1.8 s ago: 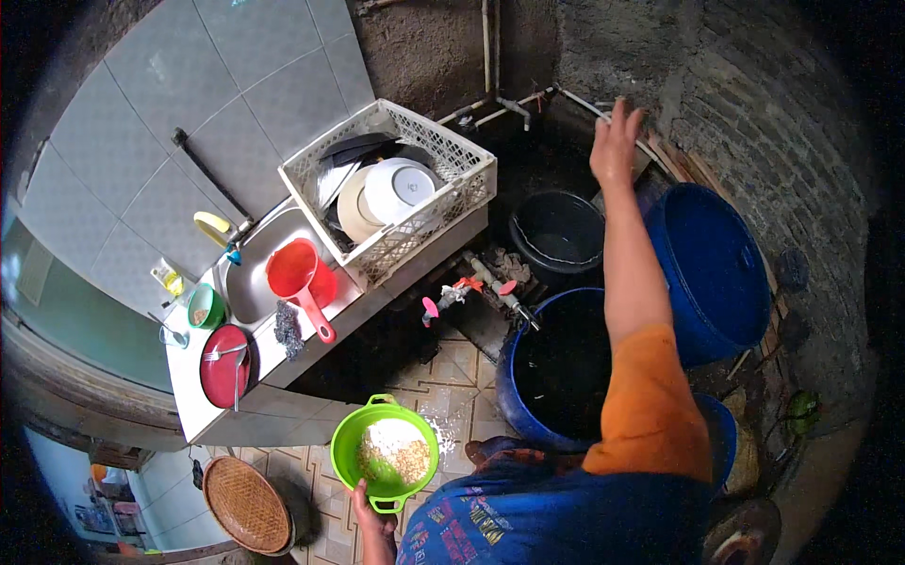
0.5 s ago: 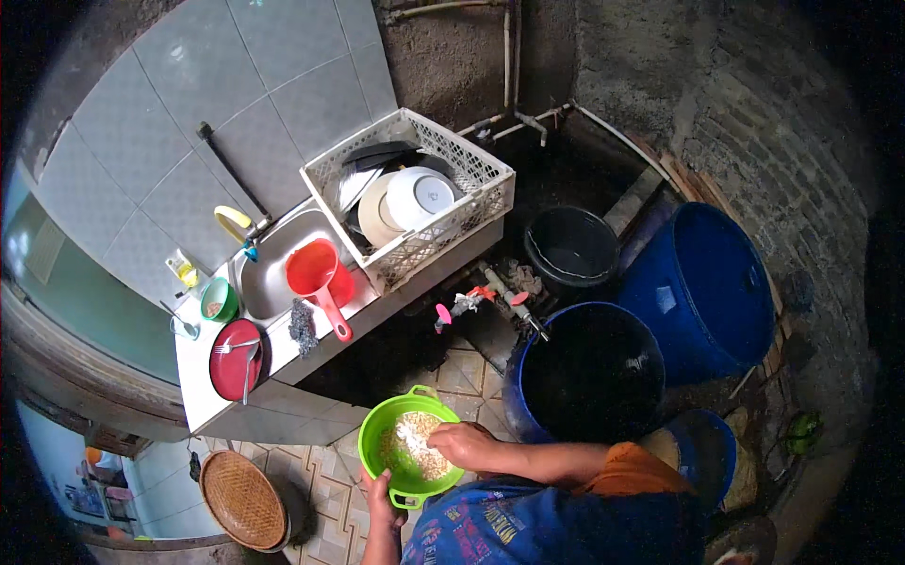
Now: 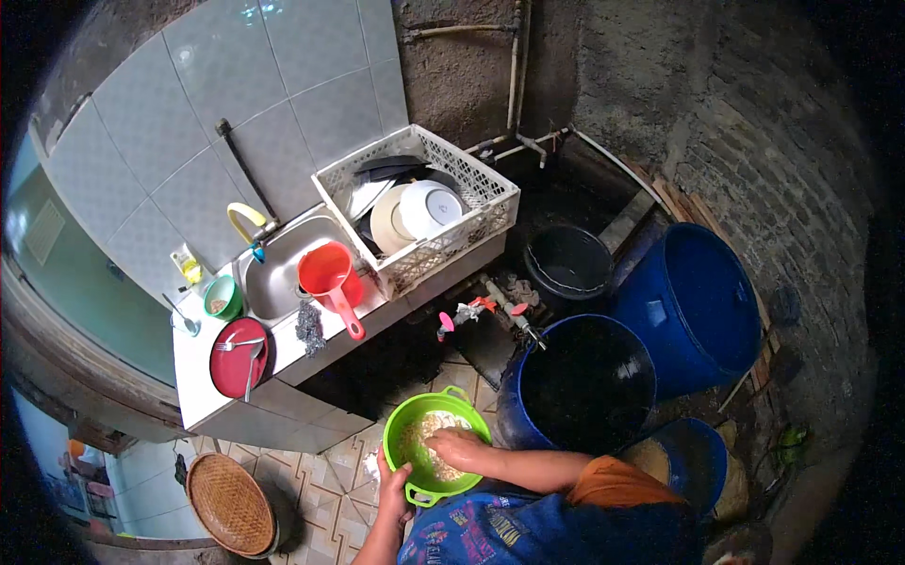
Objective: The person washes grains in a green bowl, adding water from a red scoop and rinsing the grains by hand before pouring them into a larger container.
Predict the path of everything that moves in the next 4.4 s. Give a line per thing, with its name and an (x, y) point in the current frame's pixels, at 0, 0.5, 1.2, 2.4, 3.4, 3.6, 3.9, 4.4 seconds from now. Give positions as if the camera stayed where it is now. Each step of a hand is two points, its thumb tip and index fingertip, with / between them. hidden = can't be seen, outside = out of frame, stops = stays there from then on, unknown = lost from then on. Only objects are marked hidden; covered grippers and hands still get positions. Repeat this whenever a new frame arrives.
green plastic bowl with handles: (436, 445) (431, 442) (442, 433) (437, 436) (425, 444) (424, 443) (419, 446) (412, 446)
left hand: (409, 470)/(390, 442) (405, 464)/(388, 441) (415, 457)/(395, 432) (411, 459)/(392, 436) (400, 470)/(382, 449) (398, 471)/(380, 452) (390, 468)/(378, 451) (388, 475)/(403, 467)
right hand: (438, 450)/(426, 440) (452, 413)/(446, 415) (429, 440)/(428, 432) (433, 434)/(433, 438) (657, 163)/(665, 150) (616, 185)/(616, 182) (535, 295)/(530, 296) (440, 424)/(437, 418)

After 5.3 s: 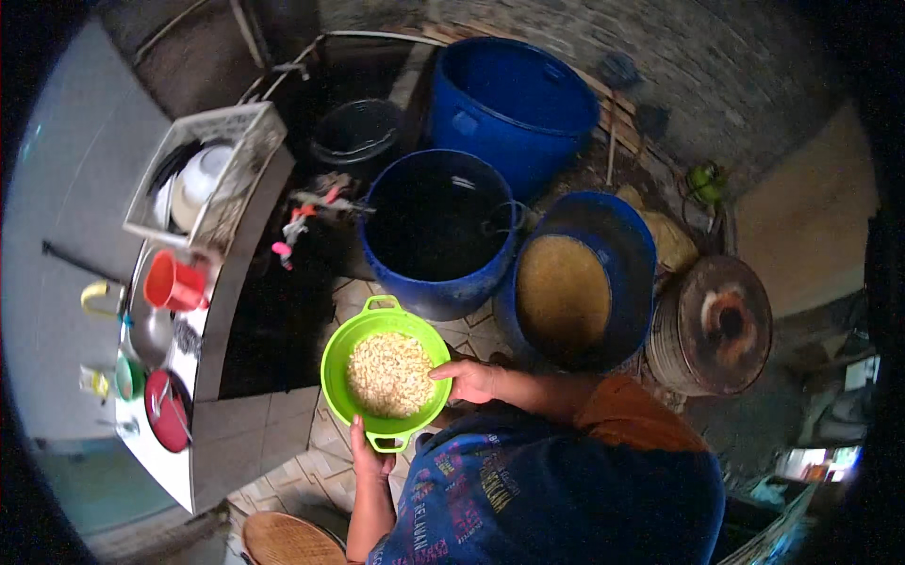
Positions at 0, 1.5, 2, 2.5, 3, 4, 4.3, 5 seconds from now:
green plastic bowl with handles: (386, 373) (678, 230) (654, 258) (658, 263) (648, 280) (623, 265) (607, 264) (603, 264)
left hand: (353, 414)/(368, 400) (544, 233)/(539, 239) (552, 241)/(577, 255) (556, 242)/(581, 257) (560, 245)/(585, 261) (565, 287)/(566, 275) (582, 303)/(551, 268) (594, 308)/(546, 256)
right hand: (430, 371)/(413, 374) (662, 276)/(704, 247) (642, 295)/(675, 263) (636, 300)/(660, 275) (632, 317)/(658, 287) (676, 286)/(654, 268) (678, 259)/(677, 240) (616, 291)/(605, 282)

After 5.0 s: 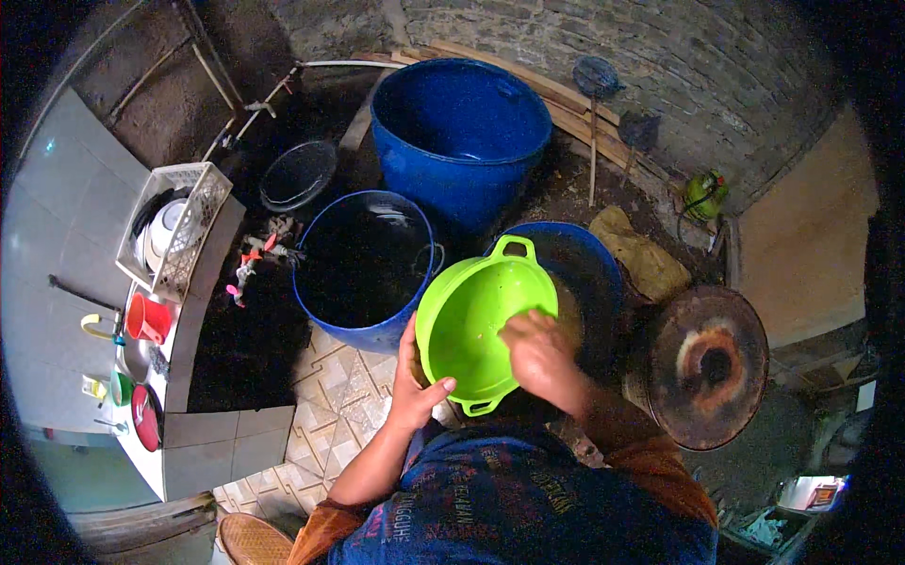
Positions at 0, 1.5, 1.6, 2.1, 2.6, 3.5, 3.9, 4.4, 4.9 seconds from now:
green plastic bowl with handles: (485, 325) (464, 337) (458, 340) (435, 353) (469, 325) (440, 294) (420, 301) (357, 346) (280, 428)
left hand: (456, 378)/(419, 315) (446, 381)/(407, 331) (439, 382)/(401, 337) (407, 387)/(380, 357) (439, 357)/(414, 322) (386, 325)/(410, 315) (349, 347)/(385, 319) (320, 406)/(338, 378) (282, 461)/(286, 455)
right hand: (519, 350)/(508, 339) (489, 346)/(487, 332) (480, 360)/(480, 348) (444, 401)/(442, 399) (468, 377)/(465, 376) (557, 340)/(559, 337) (575, 327)/(575, 318) (528, 273)/(527, 264) (271, 333)/(268, 320)

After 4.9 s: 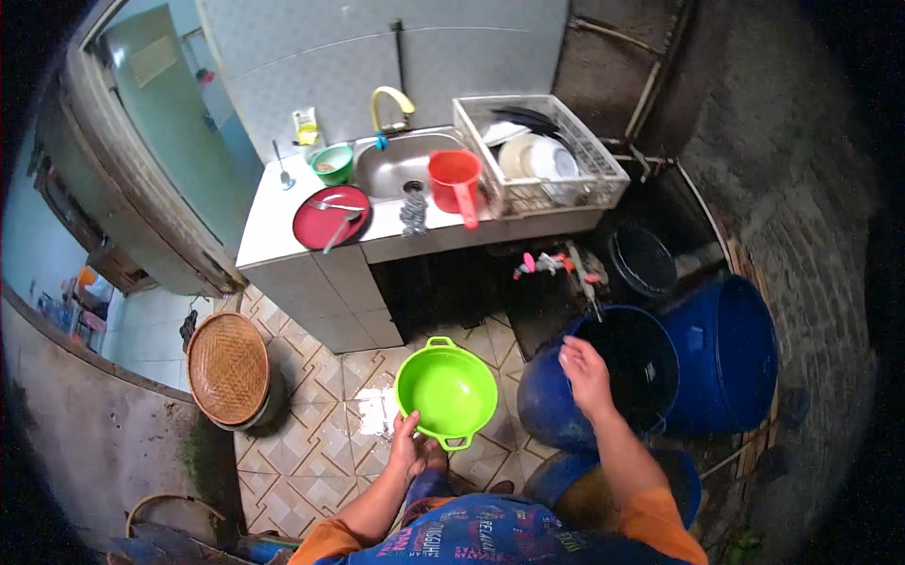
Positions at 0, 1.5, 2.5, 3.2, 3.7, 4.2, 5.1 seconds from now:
green plastic bowl with handles: (445, 391) (424, 351) (463, 340) (415, 320) (391, 309) (356, 389) (335, 406)
red plastic water scoop: (455, 182) (614, 383) (507, 313) (437, 285) (462, 218) (466, 182) (460, 182)
steel wool scourer: (413, 213) (413, 213) (413, 213) (413, 213) (413, 213) (413, 213) (391, 241)
left hand: (416, 412)/(413, 404) (387, 365)/(390, 363) (446, 341)/(456, 347) (440, 328)/(398, 326) (405, 342)/(380, 305) (350, 399)/(321, 405) (315, 430)/(311, 422)
right hand: (562, 355)/(565, 340) (594, 404)/(597, 405) (542, 364)/(541, 351) (472, 351)/(472, 338) (486, 279)/(488, 269) (498, 206)/(484, 212) (399, 257)/(403, 242)

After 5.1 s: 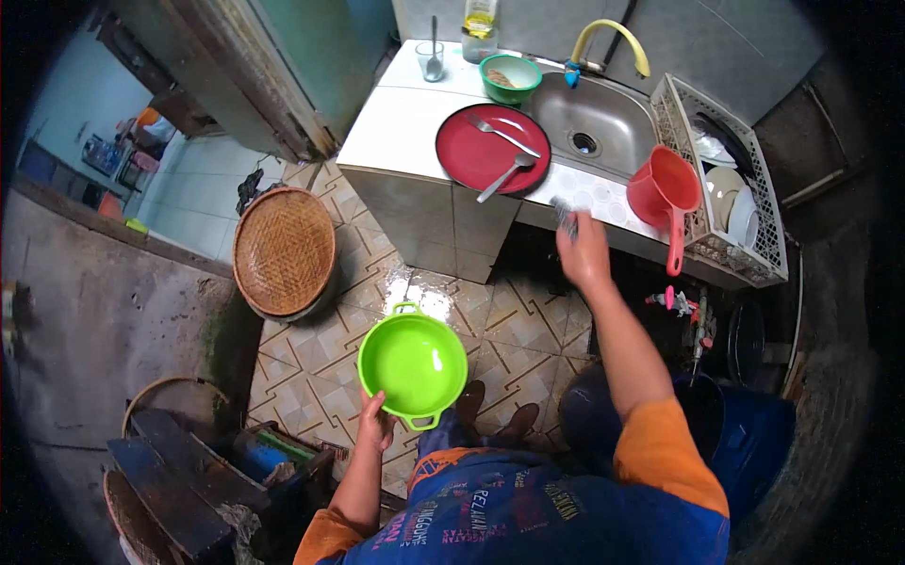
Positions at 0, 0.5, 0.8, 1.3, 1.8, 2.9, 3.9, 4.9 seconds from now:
green plastic bowl with handles: (412, 366) (545, 358) (588, 358) (618, 374) (629, 384) (629, 364) (635, 382) (627, 360)
steel wool scourer: (564, 216) (501, 350) (560, 334) (624, 343) (612, 376) (577, 424) (671, 340) (583, 393)
left hand: (382, 391)/(376, 372) (497, 367)/(488, 331) (542, 375)/(531, 336) (586, 393)/(573, 335) (601, 398)/(589, 339) (587, 386)/(571, 325) (603, 392)/(594, 332) (596, 376)/(577, 322)
right hand: (561, 236)/(572, 220) (501, 352)/(508, 336) (552, 343)/(566, 325) (619, 353)/(621, 339) (609, 380)/(612, 370) (572, 399)/(569, 384) (659, 357)/(661, 345) (586, 370)/(584, 364)

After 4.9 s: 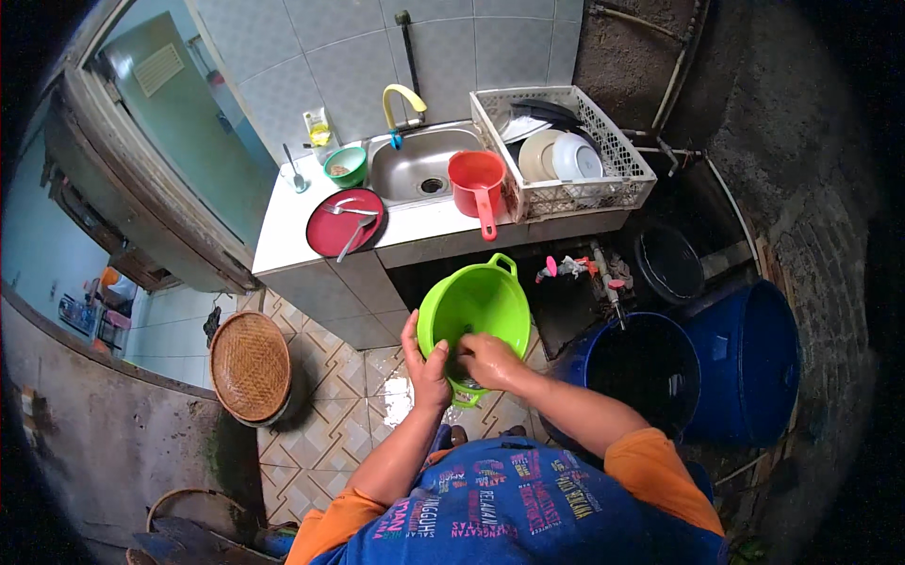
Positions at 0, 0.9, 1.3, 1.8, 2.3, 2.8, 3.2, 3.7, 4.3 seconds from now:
green plastic bowl with handles: (475, 322) (450, 322) (497, 351) (485, 334) (487, 341) (471, 336) (464, 339) (481, 344) (484, 336)
steel wool scourer: (461, 367) (471, 356) (472, 284) (455, 370) (470, 309) (465, 339) (476, 330) (444, 365) (461, 292)
left hand: (444, 343)/(419, 312) (414, 340)/(392, 309) (451, 359)/(443, 334) (441, 347)/(429, 319) (437, 347)/(429, 318) (426, 347)/(416, 319) (427, 348)/(414, 320) (424, 356)/(420, 328) (442, 358)/(423, 326)
right hand: (463, 351)/(463, 348) (479, 372)/(472, 361) (471, 324)/(470, 301) (465, 364)/(459, 353) (479, 334)/(472, 320) (468, 360)/(459, 348) (483, 350)/(478, 342) (435, 350)/(432, 340) (464, 285)/(481, 275)

